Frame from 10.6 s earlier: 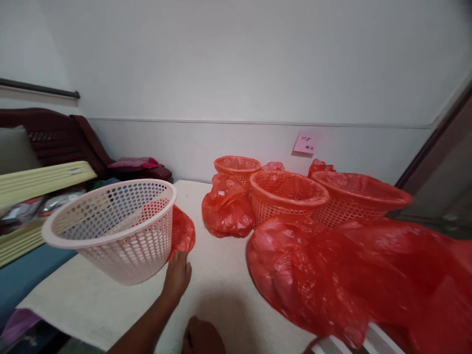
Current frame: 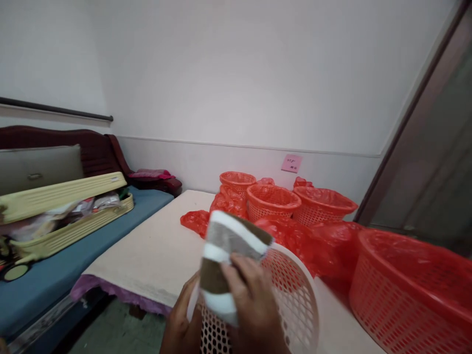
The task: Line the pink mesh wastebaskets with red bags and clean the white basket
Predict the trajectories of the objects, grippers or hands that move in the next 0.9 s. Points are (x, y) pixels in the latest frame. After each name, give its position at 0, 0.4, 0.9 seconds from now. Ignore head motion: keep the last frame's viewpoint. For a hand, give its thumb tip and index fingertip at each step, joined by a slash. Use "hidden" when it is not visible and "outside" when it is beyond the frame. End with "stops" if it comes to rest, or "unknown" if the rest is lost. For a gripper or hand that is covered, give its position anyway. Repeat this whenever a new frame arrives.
white mesh basket: (279, 300) (230, 302) (222, 286)
striped cleaning cloth: (229, 262) (246, 235) (286, 299)
left hand: (203, 298)/(202, 274) (193, 291)/(191, 275) (188, 293)/(178, 278)
right hand: (229, 298)/(225, 268) (245, 252)/(239, 229) (284, 287)/(287, 274)

